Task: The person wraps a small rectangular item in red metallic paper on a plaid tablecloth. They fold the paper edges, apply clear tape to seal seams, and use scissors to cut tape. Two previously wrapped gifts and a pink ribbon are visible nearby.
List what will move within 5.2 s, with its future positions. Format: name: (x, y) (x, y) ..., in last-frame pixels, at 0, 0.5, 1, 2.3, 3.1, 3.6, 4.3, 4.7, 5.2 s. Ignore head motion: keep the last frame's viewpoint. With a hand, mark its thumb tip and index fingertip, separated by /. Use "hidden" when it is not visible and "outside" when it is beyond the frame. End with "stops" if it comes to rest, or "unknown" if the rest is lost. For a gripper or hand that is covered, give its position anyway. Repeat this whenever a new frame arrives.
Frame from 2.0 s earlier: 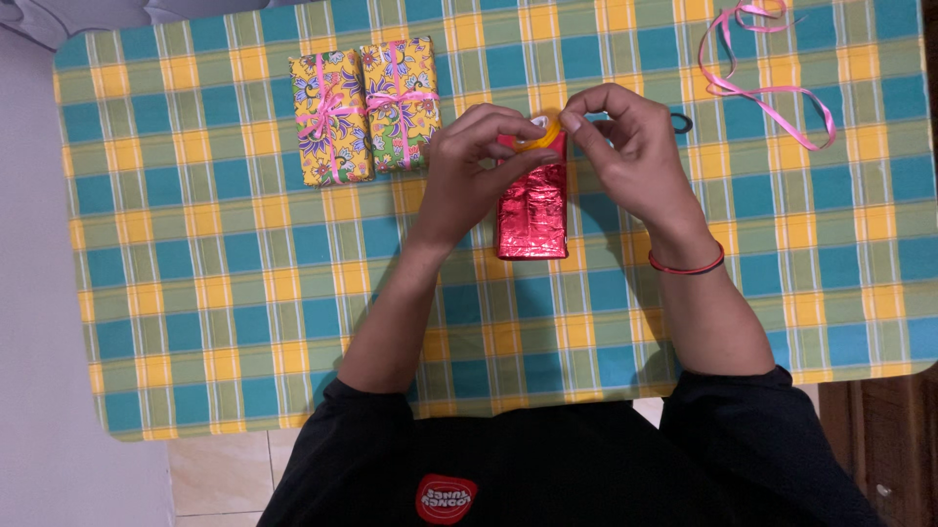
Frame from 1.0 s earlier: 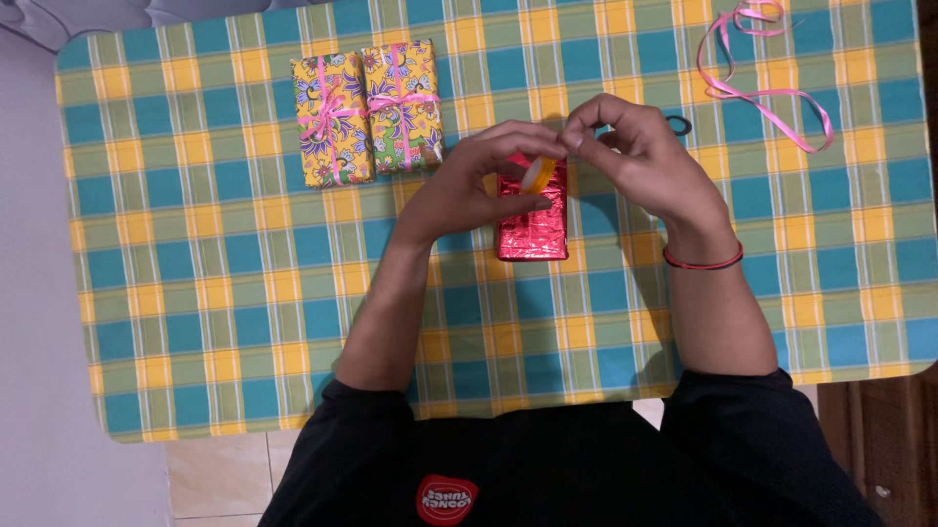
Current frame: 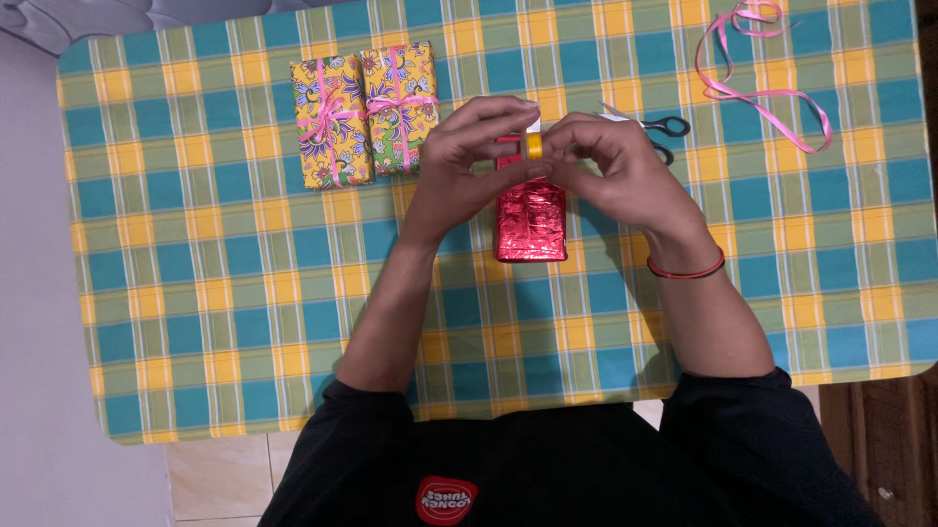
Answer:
small yellowish tape roll: (533, 148) (534, 137) (537, 150) (540, 175) (545, 190) (544, 191) (534, 184) (536, 156) (549, 146)
black-handled scissors: (645, 130) (645, 130) hidden (620, 173) (607, 180) (608, 182) (622, 156) (636, 119) (651, 120)
left hand: (541, 168)/(539, 109) (530, 147)/(535, 105) (537, 158)/(538, 107) (544, 184)/(550, 138) (549, 199)/(560, 154) (549, 201)/(561, 157) (542, 194)/(550, 124) (542, 171)/(539, 100) (552, 158)/(536, 83)
right hand: (548, 174)/(544, 161) (538, 169)/(533, 155) (575, 162)/(574, 151) (654, 201)/(655, 190) (644, 204)/(653, 192) (642, 203)/(651, 195) (651, 183)/(657, 163) (656, 148)/(666, 116) (556, 180)/(554, 121)

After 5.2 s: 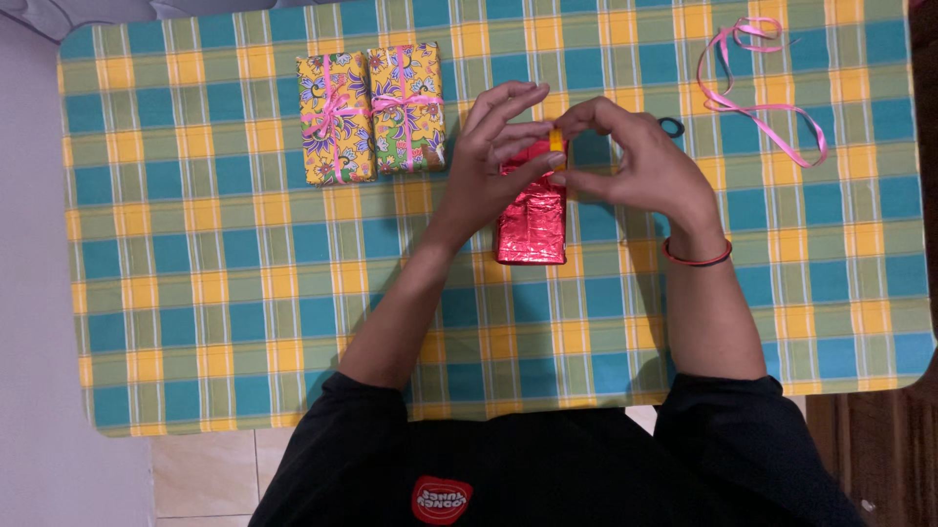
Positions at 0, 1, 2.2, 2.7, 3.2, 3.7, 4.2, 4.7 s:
red metallic wrapped gift: (532, 203) (542, 200) (565, 220) (574, 204) (580, 194) (581, 191) (576, 187) (570, 187)
small yellowish tape roll: (555, 149) (601, 166) (611, 160) stops
left hand: (558, 162)/(545, 87) (568, 213)/(554, 99) (567, 252)/(589, 126) (567, 262)/(578, 159) (558, 261)/(565, 162) (563, 257)/(571, 159) (561, 255)/(563, 154) (555, 257)/(555, 141)
right hand: (561, 183)/(561, 125) (593, 131)/(603, 108) (602, 112)/(610, 91) (635, 81)/(660, 63) (620, 94)/(643, 83) (613, 102)/(634, 91) (609, 113)/(626, 98) (621, 131)/(610, 121)

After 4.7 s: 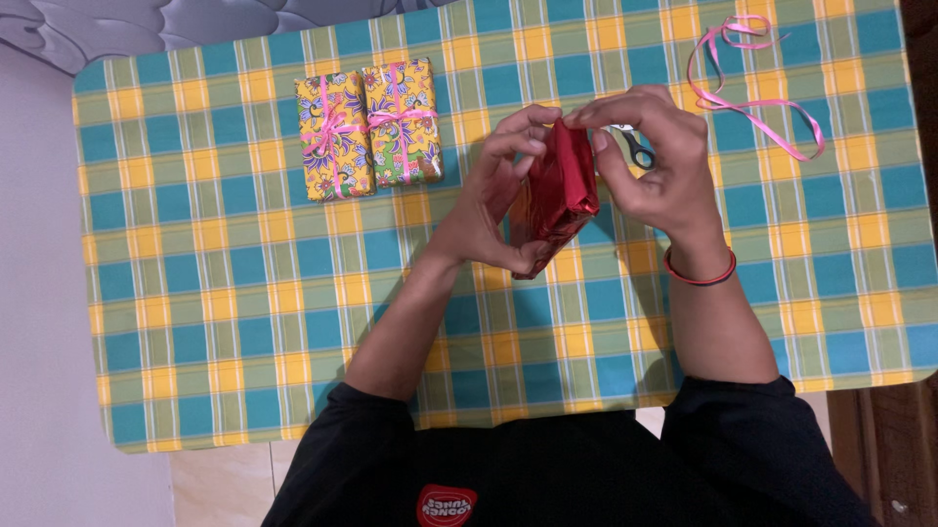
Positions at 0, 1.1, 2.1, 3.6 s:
red metallic wrapped gift: (554, 192) (528, 166) (499, 218) (516, 233)
small yellowish tape roll: (600, 164) (600, 164) (600, 164) (601, 135)
left hand: (545, 261)/(538, 147) (528, 205)/(490, 93) (473, 244)/(489, 173) (468, 249)/(483, 203)
right hand: (604, 135)/(592, 126) (544, 238)/(541, 89) (526, 267)/(484, 158) (608, 157)/(613, 118)

